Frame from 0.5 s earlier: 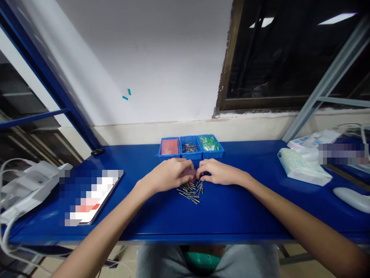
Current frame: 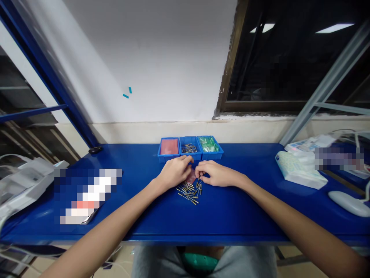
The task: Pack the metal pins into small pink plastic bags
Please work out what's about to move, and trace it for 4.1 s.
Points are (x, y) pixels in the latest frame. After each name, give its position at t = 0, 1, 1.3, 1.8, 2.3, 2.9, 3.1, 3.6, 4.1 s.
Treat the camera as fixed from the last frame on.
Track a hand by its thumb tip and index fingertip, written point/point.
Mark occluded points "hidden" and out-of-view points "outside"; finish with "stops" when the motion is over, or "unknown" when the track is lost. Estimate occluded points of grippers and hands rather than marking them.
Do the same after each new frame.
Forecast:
thin metal pin: hidden hidden hidden (197, 171) (194, 163) stops
left hand: (189, 166)/(192, 163) (186, 164)/(189, 163) (186, 164)/(189, 163) (186, 161)/(186, 161) (197, 168)/(192, 168) (191, 161)/(191, 163) (191, 162)/(194, 160) (191, 165)/(192, 165) (195, 165)/(193, 166)
right hand: (201, 177)/(200, 180) (200, 176)/(199, 179) (199, 175)/(199, 179) (206, 170)/(199, 173) (197, 163)/(195, 163) (196, 162)/(196, 166) (195, 163)/(196, 167) (195, 163)/(196, 169) (196, 166)/(195, 168)

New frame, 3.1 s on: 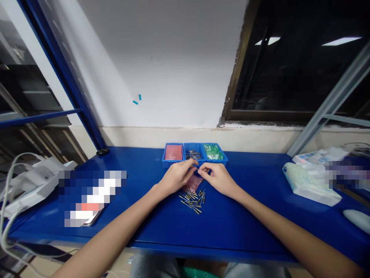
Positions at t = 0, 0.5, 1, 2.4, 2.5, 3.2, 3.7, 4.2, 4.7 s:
thin metal pin: (197, 168) (196, 170) (199, 171) (198, 171) (198, 171) (196, 169) (196, 170) (198, 168) (198, 154)
left hand: (195, 169)/(198, 167) (195, 173)/(196, 172) (199, 172)/(197, 174) (196, 172)/(197, 172) (197, 172)/(198, 171) (196, 169)/(198, 168) (195, 170)/(197, 169) (197, 170)/(198, 170) (183, 158)/(188, 156)
right hand: (199, 170)/(199, 175) (199, 171)/(199, 177) (200, 173)/(199, 175) (200, 172)/(200, 174) (199, 172)/(200, 174) (199, 171)/(197, 174) (198, 171)/(198, 176) (200, 169)/(199, 171) (202, 156)/(199, 157)

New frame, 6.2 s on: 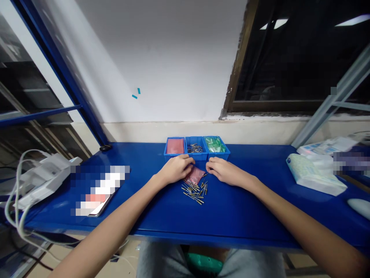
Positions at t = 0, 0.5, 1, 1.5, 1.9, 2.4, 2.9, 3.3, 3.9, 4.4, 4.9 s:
left hand: (191, 166)/(194, 165) (190, 165)/(194, 164) (190, 164)/(193, 163) (191, 165)/(194, 165) (190, 165)/(194, 164) (193, 166)/(195, 165) (195, 166)/(197, 167) (197, 166)/(197, 167) (198, 167)/(200, 165) (196, 164)/(199, 162) (199, 164)/(201, 162)
right hand: (211, 169)/(210, 174) (207, 172)/(207, 175) (210, 168)/(205, 169) (207, 164)/(204, 166) (204, 166)/(201, 168) (205, 165)/(202, 167) (204, 164)/(202, 166) (204, 165)/(202, 168) (203, 165)/(203, 169) (202, 162)/(200, 164) (202, 164)/(200, 166)

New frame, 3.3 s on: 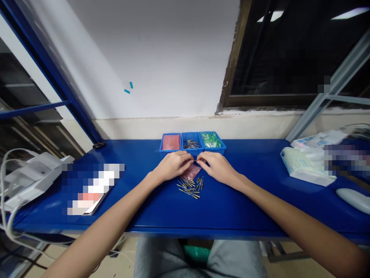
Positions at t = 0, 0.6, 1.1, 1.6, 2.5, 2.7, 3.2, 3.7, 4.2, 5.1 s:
thin metal pin: (196, 161) (196, 160) (195, 156) (195, 158) (194, 157) (194, 156) (196, 146) hidden hidden hidden
left hand: (192, 161)/(193, 162) (193, 162)/(195, 160) (191, 160)/(194, 158) (194, 159)/(196, 157) (193, 157)/(195, 156) (193, 156)/(193, 156) (188, 150)/(188, 143) (183, 159)/(189, 156) (187, 163)/(190, 162) (187, 161)/(189, 162)
right hand: (199, 161)/(198, 163) (198, 160)/(198, 164) (198, 157)/(195, 159) (198, 159)/(196, 161) (197, 157)/(195, 160) (196, 157)/(195, 157) (198, 146)/(197, 149) (202, 161)/(196, 163) (197, 178)/(194, 180) (198, 177)/(194, 179)

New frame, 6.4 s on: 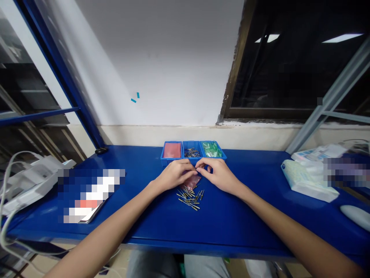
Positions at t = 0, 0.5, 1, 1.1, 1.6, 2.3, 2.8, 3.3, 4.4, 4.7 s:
thin metal pin: (196, 169) (196, 168) (196, 168) (196, 167) (200, 169) (196, 167) (194, 167) (197, 166) (195, 148) hidden
left hand: (196, 172)/(196, 174) (194, 167)/(197, 166) (194, 170)/(194, 169) (194, 171)/(194, 169) (198, 170)/(201, 169) (195, 164)/(198, 161) (194, 167)/(195, 168) (197, 166)/(195, 166) (185, 160)/(190, 160) (184, 166)/(189, 166)
right hand: (200, 168)/(197, 170) (197, 169)/(198, 174) (197, 168)/(199, 175) (198, 166)/(200, 174) (194, 172)/(190, 171) (195, 170)/(197, 177) (197, 167)/(197, 173) (199, 167)/(198, 170) (200, 149)/(196, 150) (200, 163)/(195, 165)

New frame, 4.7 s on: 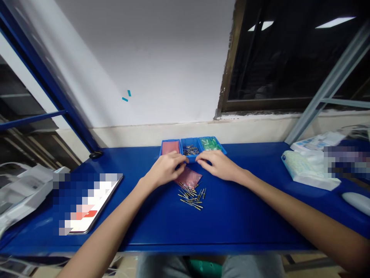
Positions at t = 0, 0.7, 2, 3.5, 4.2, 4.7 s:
left hand: (183, 166)/(188, 165) (184, 173)/(191, 174) (197, 174)/(196, 171) (199, 168)/(199, 167) (196, 168)/(198, 167) (196, 170)/(199, 168)
right hand: (199, 161)/(194, 163) (197, 185)/(193, 186) (200, 170)/(198, 171) (200, 163)/(200, 168) (198, 169)/(201, 176) (200, 167)/(199, 169)

